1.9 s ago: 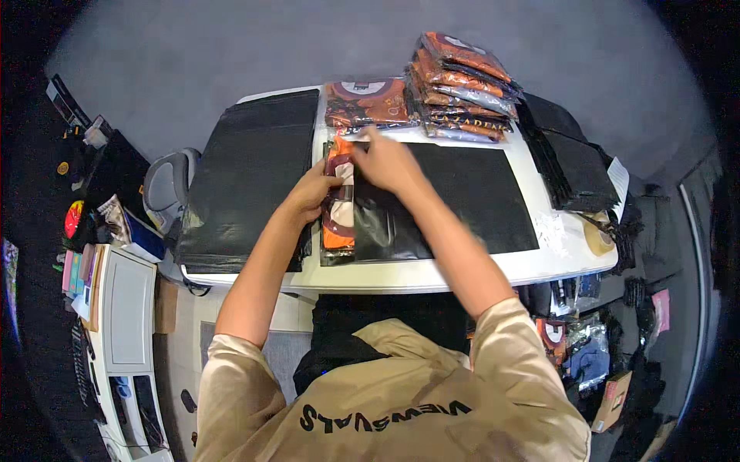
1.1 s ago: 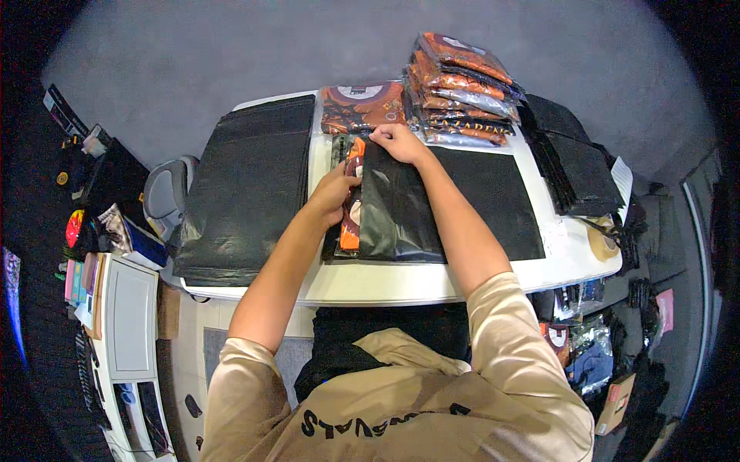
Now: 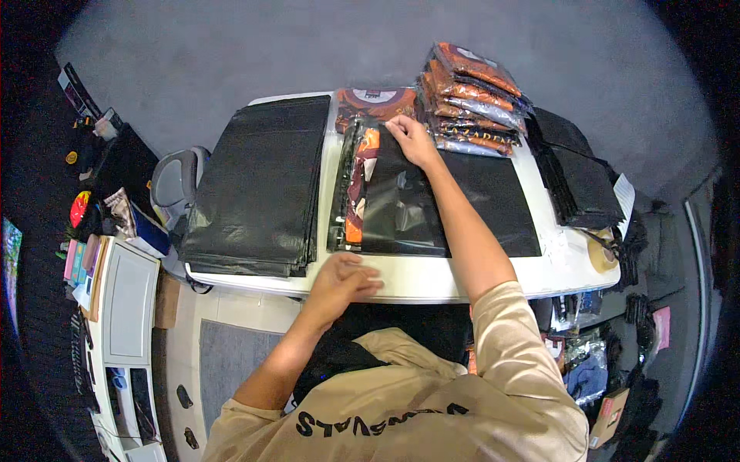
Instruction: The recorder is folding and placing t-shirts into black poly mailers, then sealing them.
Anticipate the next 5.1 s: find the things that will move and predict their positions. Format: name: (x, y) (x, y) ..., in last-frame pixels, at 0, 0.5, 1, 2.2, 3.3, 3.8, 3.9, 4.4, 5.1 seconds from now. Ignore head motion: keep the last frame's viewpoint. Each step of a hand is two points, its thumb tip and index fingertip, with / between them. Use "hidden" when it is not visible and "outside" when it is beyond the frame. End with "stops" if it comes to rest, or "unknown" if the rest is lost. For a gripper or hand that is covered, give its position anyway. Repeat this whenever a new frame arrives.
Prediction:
black poly mailer: (428, 202) (430, 195) (419, 177) (428, 160) (434, 172) (420, 229) (413, 230) stops
orange t-shirt in clear wrap: (362, 185) (368, 164) (373, 135) (429, 79) (434, 65) (373, 163) (365, 168) (378, 160) (384, 153)
left hand: (365, 270)/(358, 257) (362, 232)/(329, 222) (359, 199)/(360, 207) (328, 106)/(339, 102) (345, 68)/(354, 76) (330, 189)/(333, 204) (331, 199)/(329, 214) (384, 157)/(377, 164) (378, 151)/(376, 162)
right hand: (385, 124)/(387, 128) (405, 107)/(403, 113) (433, 86)/(427, 89) (505, 82)/(498, 85) (527, 76)/(527, 84) (427, 137)/(432, 141) (423, 144)/(428, 147) stops

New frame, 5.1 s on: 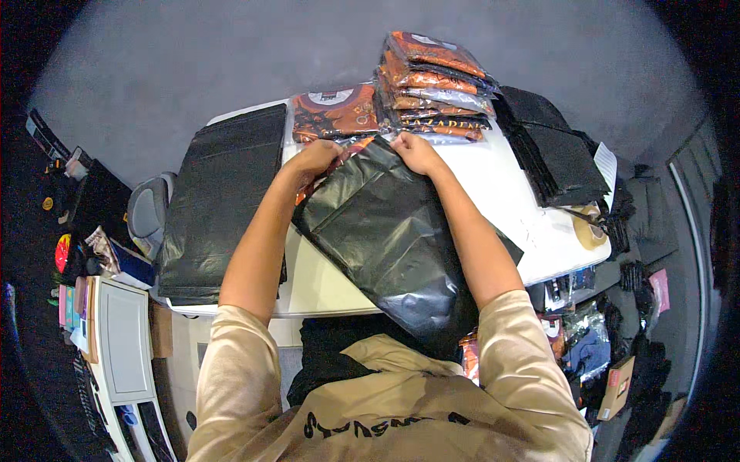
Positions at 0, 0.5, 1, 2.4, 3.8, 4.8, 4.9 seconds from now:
black poly mailer: (391, 234) (395, 225) (383, 224) (370, 151) (376, 168) (356, 190) (362, 189)
left hand: (341, 155)/(340, 166) (332, 156)/(329, 163) (308, 223)/(308, 238) (287, 100)/(287, 94) (276, 83)/(280, 92) (293, 140)/(276, 130) (334, 169)/(324, 145)
right hand: (389, 142)/(396, 146) (394, 142)/(401, 146) (387, 145)/(394, 153) (442, 93)/(437, 100) (459, 84)/(460, 94) (403, 148)/(418, 146) (413, 153)/(426, 147)

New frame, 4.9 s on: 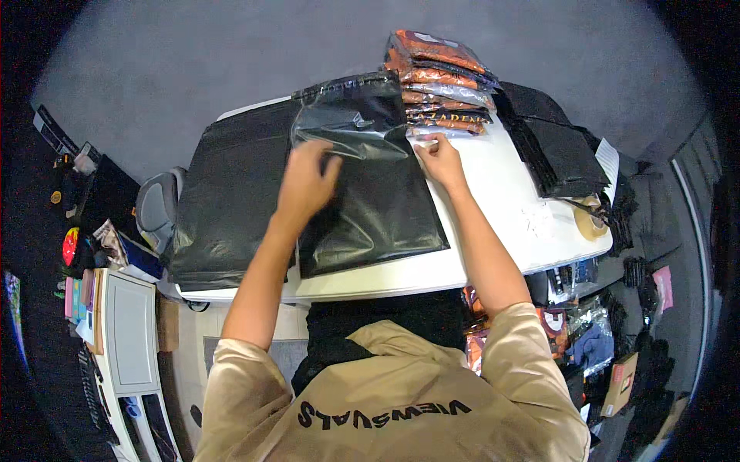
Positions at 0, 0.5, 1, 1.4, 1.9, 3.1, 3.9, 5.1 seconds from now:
left hand: (337, 162)/(327, 139) (357, 243)/(343, 206) (357, 257)/(350, 226) (402, 258)/(389, 212) (366, 250)/(349, 209) (350, 218)/(333, 190) (372, 303)/(369, 259) (367, 184)/(355, 161)
right hand: (413, 147)/(426, 141) (423, 201)/(436, 182) (446, 237)/(451, 211) (392, 230)/(394, 197) (398, 232)/(411, 196) (397, 214)/(415, 184) (407, 304)/(393, 271) (388, 179)/(403, 157)

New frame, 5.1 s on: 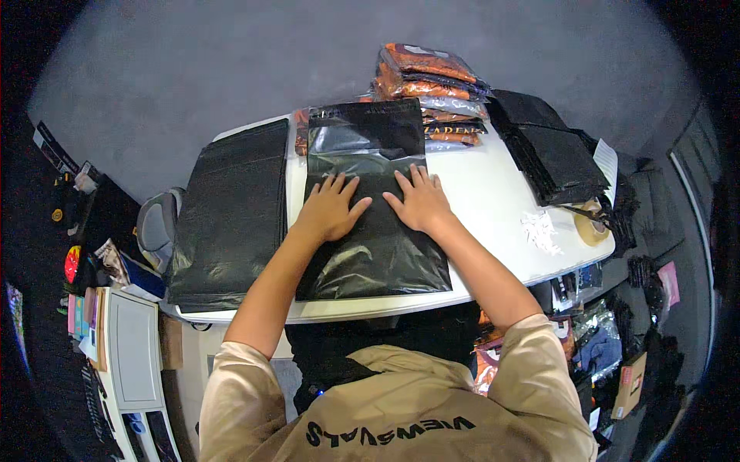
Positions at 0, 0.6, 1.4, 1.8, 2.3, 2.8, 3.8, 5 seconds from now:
left hand: (365, 201)/(353, 177) (370, 199)/(365, 175) (390, 239)/(384, 196) (434, 320)/(450, 267) (426, 298)/(440, 245) (368, 243)/(364, 203) (437, 318)/(449, 261) (368, 287)/(371, 241)
right hand: (387, 195)/(402, 172) (371, 199)/(379, 173) (384, 196)/(381, 175) (397, 183)/(385, 171) (395, 178)/(385, 167) unknown

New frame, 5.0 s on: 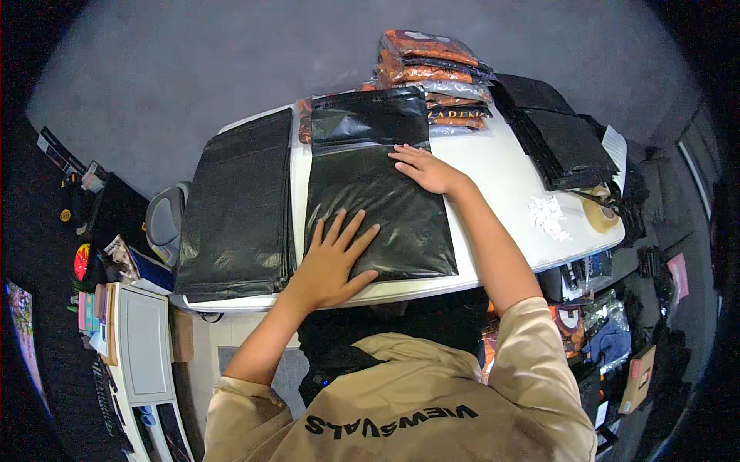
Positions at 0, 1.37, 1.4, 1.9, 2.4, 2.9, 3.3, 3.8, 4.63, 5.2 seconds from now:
black poly mailer: (373, 187) (365, 211) (372, 210) (375, 212) (378, 211) (369, 218) (384, 231) stops
left hand: (373, 272)/(375, 226) (311, 151)/(300, 149) (312, 153)/(301, 150) (312, 136)/(312, 139) (310, 141)/(306, 143) (296, 149)/(294, 151) (310, 172)/(313, 167) (302, 176)/(308, 174) stops
right hand: (396, 169)/(390, 155) (407, 136)/(424, 128) (405, 136)/(422, 128) (419, 135)/(418, 132) (414, 130)/(424, 133) (409, 132)/(413, 130) (437, 157)/(435, 156) (432, 160)/(427, 159) (432, 158)/(431, 142) (435, 161)/(433, 146)

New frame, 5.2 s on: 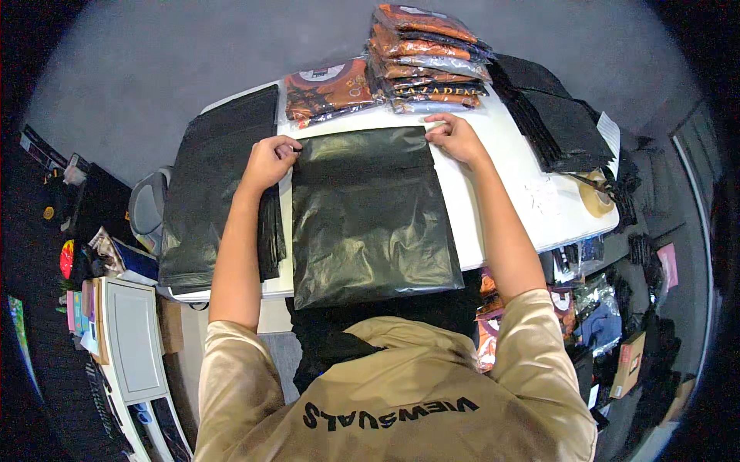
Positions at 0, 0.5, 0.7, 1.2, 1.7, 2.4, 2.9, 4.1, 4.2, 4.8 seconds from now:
left hand: (292, 156)/(296, 147) (292, 153)/(297, 146) (289, 153)/(295, 146) (289, 154)/(296, 147) (287, 152)/(295, 147) (355, 149)/(357, 126) (352, 166)/(339, 132) (359, 175)/(347, 131) (351, 175)/(337, 131) (347, 173)/(336, 132)
right hand: (427, 138)/(425, 123) (424, 134)/(425, 116) (388, 139)/(390, 110) (366, 161)/(372, 128) (367, 164)/(373, 130) (362, 167)/(368, 132) (372, 162)/(381, 129) unknown

